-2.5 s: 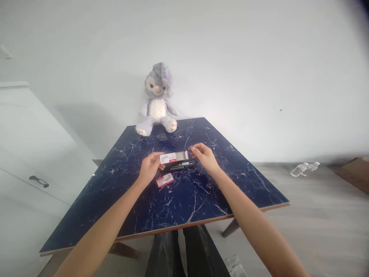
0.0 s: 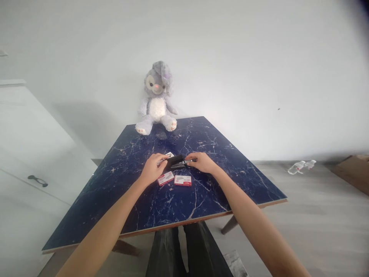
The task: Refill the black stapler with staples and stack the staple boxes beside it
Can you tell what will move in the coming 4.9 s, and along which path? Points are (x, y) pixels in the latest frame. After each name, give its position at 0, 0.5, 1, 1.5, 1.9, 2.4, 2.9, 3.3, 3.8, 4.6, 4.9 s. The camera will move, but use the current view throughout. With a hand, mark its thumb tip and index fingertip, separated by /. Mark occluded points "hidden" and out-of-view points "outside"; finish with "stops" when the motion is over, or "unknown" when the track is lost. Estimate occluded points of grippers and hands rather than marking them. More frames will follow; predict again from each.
red and white staple box: (183, 181) (183, 181) (183, 181) (183, 181) (183, 181) (183, 181) (183, 181) (183, 181) (183, 181) (170, 158) (173, 167)
red and white staple box: (165, 179) (165, 179) (165, 179) (165, 179) (165, 179) (165, 179) (165, 179) (167, 175) (174, 170) (175, 175) (175, 175)
left hand: (166, 161)/(169, 158) (166, 161)/(170, 159) (166, 166)/(168, 158) (165, 170)/(166, 158) (165, 170)/(166, 158) (166, 170)/(166, 160) (177, 170)/(175, 164) (171, 180)/(174, 168) (176, 176)/(178, 164) (173, 170)/(176, 164) (178, 175)/(179, 166)
right hand: (188, 163)/(185, 160) (188, 164)/(185, 161) (189, 160)/(186, 159) (196, 153)/(196, 155) (193, 153)/(193, 155) (188, 155)/(186, 157) (183, 153)/(183, 155) (183, 155)/(183, 155) stops

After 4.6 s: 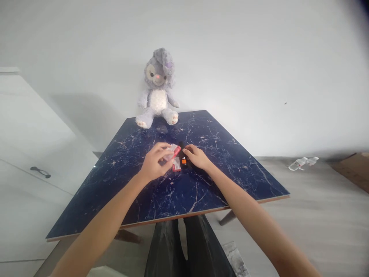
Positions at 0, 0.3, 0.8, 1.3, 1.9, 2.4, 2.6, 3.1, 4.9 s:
black stapler: (182, 155) (182, 155) (182, 155) (182, 155) (182, 155) (182, 155) (182, 155) (182, 155) (228, 132)
red and white staple box: (172, 152) (175, 161) (177, 162) (176, 165) (176, 165) (176, 165) (176, 165) (176, 165) (224, 141)
red and white staple box: (176, 165) (176, 165) (176, 165) (176, 165) (176, 165) (176, 165) (176, 165) (176, 165) (224, 144)
red and white staple box: (156, 157) (156, 157) (156, 157) (163, 156) (162, 162) (176, 162) (176, 160) (176, 162) (223, 138)
small white box with black print: (170, 149) (170, 149) (170, 149) (170, 149) (170, 149) (170, 149) (170, 149) (175, 152) (219, 132)
left hand: (174, 164)/(177, 158) (180, 170)/(181, 160) (178, 171)/(181, 161) (170, 158)/(171, 147) (161, 169)/(166, 156) (177, 170)/(179, 153) (178, 171)/(177, 150) (160, 150)/(161, 147) (226, 148)/(217, 131)
right hand: (184, 150)/(184, 151) (185, 150)/(184, 152) (185, 150)/(184, 152) (184, 150)/(185, 152) (185, 151)/(184, 152) (185, 151)/(184, 152) (184, 145)/(184, 142) (168, 152)/(171, 146) (233, 134)/(232, 132)

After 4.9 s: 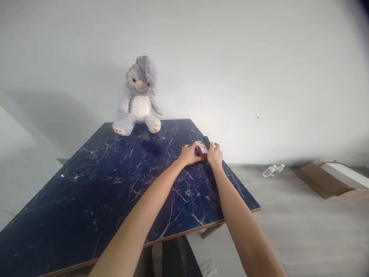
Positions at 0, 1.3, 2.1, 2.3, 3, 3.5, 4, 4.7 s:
black stapler: (207, 144) (207, 147) (207, 147) (207, 147) (203, 145) (157, 148) (140, 152) (116, 159)
red and white staple box: (202, 153) (202, 155) (202, 155) (202, 155) (197, 154) (151, 162) hidden hidden
red and white staple box: (202, 156) (202, 158) (202, 158) (202, 158) (197, 157) (151, 165) hidden hidden
red and white staple box: (202, 148) (202, 151) (202, 151) (202, 151) (198, 149) (152, 157) (102, 157) (100, 159)
small white box with black print: (199, 143) (196, 146) (196, 146) (196, 146) (195, 144) (149, 151) (107, 151) (110, 151)
left hand: (204, 159)/(197, 142) (138, 158)/(137, 153) (143, 159)/(146, 157) (144, 158)/(148, 154) (138, 170)/(142, 168) (127, 161)/(131, 157) (100, 158)/(102, 155) (101, 164)/(103, 154)
right hand: (211, 145)/(211, 143) (163, 158)/(162, 155) (164, 159)/(162, 157) (165, 156)/(162, 152) (203, 146)/(204, 150) (158, 151)/(160, 156) unknown

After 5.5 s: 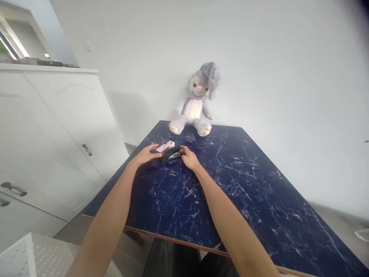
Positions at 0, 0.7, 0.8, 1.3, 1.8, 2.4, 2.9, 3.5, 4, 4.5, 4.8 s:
black stapler: (171, 155) (170, 154) (170, 155) (170, 156) (172, 155) (172, 154) (172, 154) (172, 154) (177, 155) (180, 157) (180, 157)
red and white staple box: hidden hidden hidden hidden hidden hidden (161, 150) (166, 147) (171, 143) (177, 150) (187, 155)
red and white staple box: (162, 148) (162, 148) (162, 148) (162, 148) (162, 148) (162, 147) (157, 145) (154, 147) (151, 150) stops
left hand: (161, 155)/(159, 144) (160, 153)/(159, 146) (160, 153)/(159, 146) (161, 154)/(160, 147) (161, 154)/(162, 148) (162, 150)/(161, 150) (157, 147)/(157, 142) (159, 150)/(159, 152) (168, 148)/(168, 139) (173, 152)/(174, 148) (180, 157)/(183, 153)
right hand: (183, 157)/(179, 147) (178, 158)/(178, 155) (178, 159)/(179, 156) (180, 158)/(181, 151) (185, 158)/(182, 158) (185, 158)/(183, 155) (187, 159)/(182, 157) (193, 151)/(191, 147) (191, 155)/(185, 153) (192, 151)/(192, 148) (198, 149)/(197, 150)

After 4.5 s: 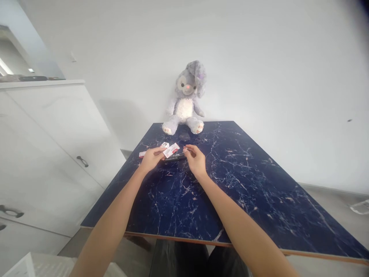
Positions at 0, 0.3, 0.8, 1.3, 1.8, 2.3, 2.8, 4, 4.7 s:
black stapler: (175, 157) (175, 157) (175, 157) (175, 157) (175, 157) (166, 155) (171, 152) (173, 154) (173, 154)
red and white staple box: (171, 150) (180, 155) (180, 154) (179, 153) (163, 162) (165, 162) (170, 164) (158, 153) (158, 154)
left hand: (167, 153)/(168, 149) (175, 157)/(177, 153) (175, 155)/(176, 151) (175, 155)/(178, 149) (146, 146)/(149, 144) (164, 157)/(166, 152) (170, 155)/(169, 152) (160, 151)/(158, 150) (161, 156)/(161, 151)
right hand: (185, 150)/(185, 147) (190, 147)/(190, 148) (187, 149)/(186, 148) (184, 154)/(184, 148) (186, 159)/(189, 149) (172, 165)/(180, 146) (176, 163)/(179, 148) (176, 163)/(174, 162) (175, 165)/(173, 164)

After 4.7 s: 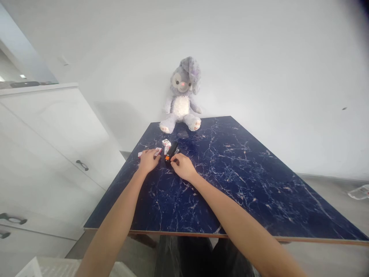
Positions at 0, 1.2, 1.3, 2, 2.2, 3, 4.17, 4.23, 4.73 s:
black stapler: (171, 153) (171, 153) (171, 153) (171, 153) (171, 153) (172, 152) (176, 146) (176, 146) (172, 149)
red and white staple box: (156, 152) (161, 151) (161, 151) (161, 151) (161, 151) (161, 151) (188, 167) (187, 165) (177, 157)
red and white staple box: (141, 154) (149, 151) (149, 151) (163, 152) (162, 153) (154, 154) (179, 164) (179, 167) (169, 160)
left hand: (160, 155)/(160, 150) (150, 151)/(151, 151) (152, 150)/(152, 150) (165, 153)/(166, 146) (165, 156)/(166, 147) (158, 157)/(153, 148) (187, 167)/(184, 161) (185, 169)/(185, 161) (169, 161)/(177, 152)
right hand: (174, 162)/(171, 162) (174, 161)/(171, 159) (174, 162)/(171, 160) (174, 163)/(173, 153) (174, 163)/(173, 152) (173, 160)/(173, 150) (185, 163)/(185, 155) (185, 164)/(185, 155) (178, 161)/(178, 152)

